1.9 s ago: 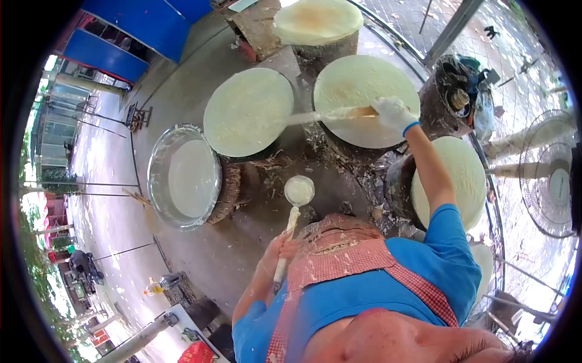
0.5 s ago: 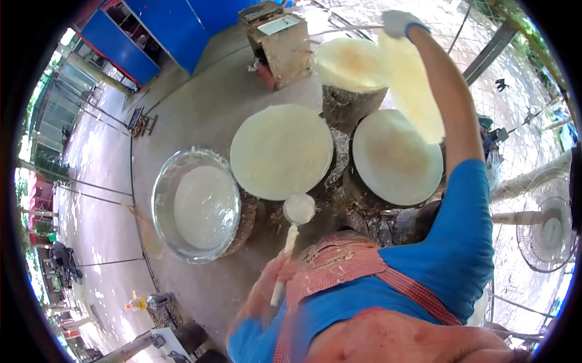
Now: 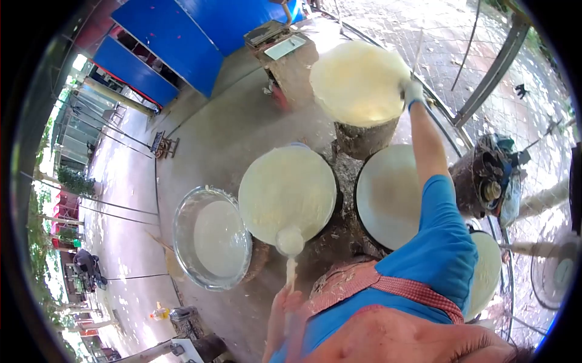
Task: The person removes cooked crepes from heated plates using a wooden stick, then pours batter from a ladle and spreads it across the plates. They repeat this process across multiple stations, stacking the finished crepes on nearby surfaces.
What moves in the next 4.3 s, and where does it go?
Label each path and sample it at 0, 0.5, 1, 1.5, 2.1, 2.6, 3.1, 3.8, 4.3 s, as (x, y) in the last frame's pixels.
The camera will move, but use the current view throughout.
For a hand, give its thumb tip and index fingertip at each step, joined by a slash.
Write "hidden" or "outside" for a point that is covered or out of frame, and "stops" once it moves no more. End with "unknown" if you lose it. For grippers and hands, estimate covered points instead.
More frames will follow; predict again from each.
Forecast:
metal ladle with pale handle: (291, 261) (281, 259) (200, 268) (209, 271) (104, 283) (186, 277) (379, 263) (415, 161) (339, 224)
long flat wooden stick: (416, 59) (398, 94) (224, 209) (223, 265) (134, 246) (228, 285) (433, 295) (438, 216) (425, 208)
left hand: (286, 285)/(294, 275) (278, 278)/(287, 268) (206, 283)/(209, 274) (209, 271)/(211, 274) (120, 297)/(117, 289) (192, 294)/(192, 291) (365, 273)/(376, 271) (408, 182)/(411, 160) (321, 245)/(328, 225)
right hand: (401, 79)/(401, 84) (395, 106)/(402, 109) (246, 204)/(249, 197) (237, 270)/(244, 265) (178, 272)/(180, 263) (263, 316)/(268, 308) (417, 340)/(421, 336) (431, 258)/(433, 256) (412, 239)/(415, 234)

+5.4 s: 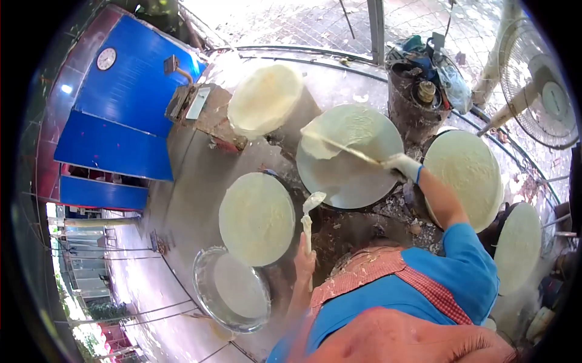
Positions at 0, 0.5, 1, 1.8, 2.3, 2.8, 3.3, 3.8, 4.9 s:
metal ladle with pale handle: (306, 223) (308, 226) (310, 254) (287, 286) (285, 308) (296, 294) (308, 281) (292, 288) (311, 220)
long flat wooden stick: (346, 149) (346, 161) (356, 174) (364, 226) (339, 231) (379, 209) (391, 142) (401, 159) (388, 180)
left hand: (313, 253)/(302, 235) (316, 256)/(303, 240) (322, 278)/(307, 264) (296, 309)/(287, 292) (286, 327)/(286, 317) (300, 313)/(299, 302) (310, 296)/(308, 304) (298, 303)/(295, 313) (321, 222)/(317, 227)
right hand: (385, 166)/(384, 168) (387, 160)/(388, 161) (400, 160)/(394, 161) (381, 255)/(383, 246) (358, 250)/(362, 247) (388, 235)/(392, 229) (401, 179)/(404, 176) (394, 203)/(393, 197) (407, 221)/(411, 217)

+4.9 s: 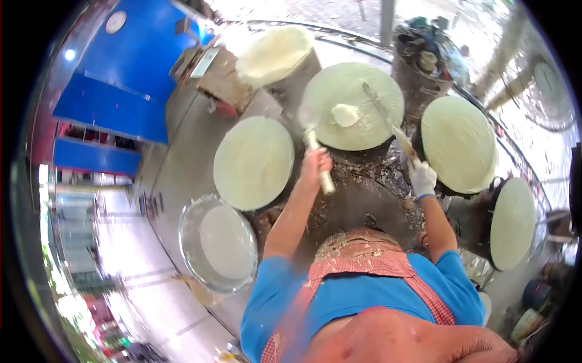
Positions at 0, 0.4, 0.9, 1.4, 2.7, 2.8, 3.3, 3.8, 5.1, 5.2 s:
metal ladle with pale handle: (314, 145) (308, 185) (330, 214) (317, 222) (384, 226) (386, 224) (361, 229) (293, 246) (246, 204) (242, 203)
long flat wooden stick: (389, 123) (353, 162) (376, 146) (355, 189) (503, 112) (500, 107) (509, 114) (431, 48) (227, 82) (220, 78)
large thin round crepe: (458, 144) (458, 144) (458, 144) (458, 144) (457, 145) (459, 144) (466, 137) (451, 139) (276, 53) (275, 54)
left hand: (324, 148)/(319, 154) (310, 195)/(316, 194) (323, 227)/(336, 222) (315, 230)/(324, 227) (377, 234)/(389, 230) (379, 235)/(389, 232) (354, 241)/(367, 235) (290, 258)/(299, 252) (249, 218)/(253, 208) (243, 216)/(249, 205)
right hand: (407, 164)/(411, 162) (388, 197)/(393, 187) (390, 168)/(399, 166) (403, 210)/(404, 203) (497, 164)/(498, 166) (499, 161)/(500, 163) (502, 163)/(505, 167) (471, 96)/(477, 94) (256, 68)/(256, 67) (251, 68)/(252, 65)

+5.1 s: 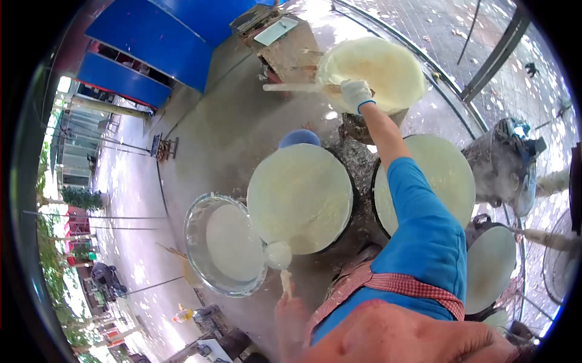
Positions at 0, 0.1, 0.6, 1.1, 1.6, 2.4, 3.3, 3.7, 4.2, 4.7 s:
metal ladle with pale handle: (286, 277) (283, 276) (230, 292) (232, 282) (132, 336) (236, 327) (496, 274) (524, 270) (446, 271) (445, 274)
long flat wooden stick: (305, 88) (298, 80) (225, 214) (236, 276) (147, 284) (278, 323) (486, 324) (497, 307) (494, 286) (502, 309)
left hand: (285, 294)/(292, 285) (281, 293)/(290, 282) (237, 304)/(237, 292) (233, 282)/(236, 282) (140, 339)/(143, 339) (233, 327)/(238, 331) (484, 276)/(499, 270) (502, 282)/(518, 270) (421, 284)/(436, 271) (422, 288)/(437, 274)
right hand: (348, 91)/(349, 87) (342, 87)/(345, 83) (245, 201)/(250, 192) (250, 279)/(257, 273) (192, 301)/(192, 296) (304, 345)/(312, 338) (461, 347)/(465, 343) (477, 321)/(478, 317) (473, 311)/(474, 309) (481, 323)/(482, 318)

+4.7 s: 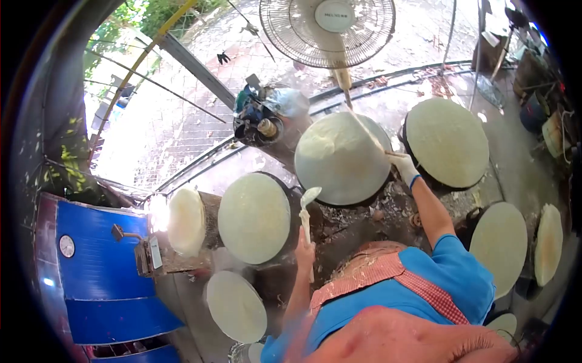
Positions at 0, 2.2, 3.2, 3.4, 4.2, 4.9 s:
metal ladle with pale handle: (305, 220) (303, 279) (304, 290) (316, 279) (313, 271) (302, 243)
long flat wooden stick: (367, 132) (368, 203) (369, 201) (379, 175) (384, 162) (366, 167)
left hand: (311, 244)/(300, 228) (312, 300)/(300, 285) (306, 315)/(306, 299) (317, 301)/(319, 288) (312, 287)/(318, 278) (301, 256)/(307, 246)
right hand: (380, 164)/(379, 161) (391, 236)/(390, 231) (387, 225)/(390, 221) (388, 205)/(390, 202) (393, 182)/(392, 182) (396, 180)/(398, 178)

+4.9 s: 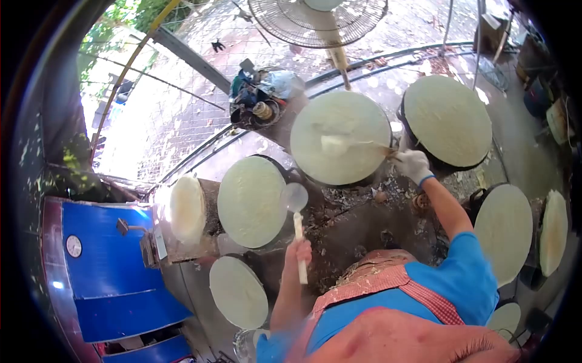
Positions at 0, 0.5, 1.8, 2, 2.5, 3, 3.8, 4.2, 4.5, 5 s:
metal ladle with pale handle: (298, 224) (321, 178) (424, 306) (431, 298) (400, 284) (404, 256) (468, 264) (456, 272) (390, 299) (306, 354)
long flat wooden stick: (362, 145) (370, 177) (467, 318) (468, 301) (455, 262) (556, 207) (559, 276) (517, 294) (462, 304) (282, 282)
large thin round crepe: (503, 234) (503, 234) (503, 234) (503, 234) (503, 239) (528, 227) (552, 236) (555, 235) hidden hidden
left hand: (297, 238)/(304, 228) (331, 183)/(327, 187) (415, 307)/(423, 312) (423, 300)/(432, 304) (391, 288)/(403, 291) (395, 262)/(404, 264) (461, 267)/(470, 268) (453, 279)/(459, 275) (392, 302)/(389, 313) (313, 357)/(315, 362)
right hand: (394, 158)/(397, 155) (393, 199)/(395, 195) (444, 356)/(448, 357) (452, 336)/(461, 336) (485, 284)/(490, 278) (547, 252)/(547, 253) (546, 273)/(544, 274) (546, 267)/(546, 266) (532, 241)/(533, 236) (324, 289)/(327, 278)

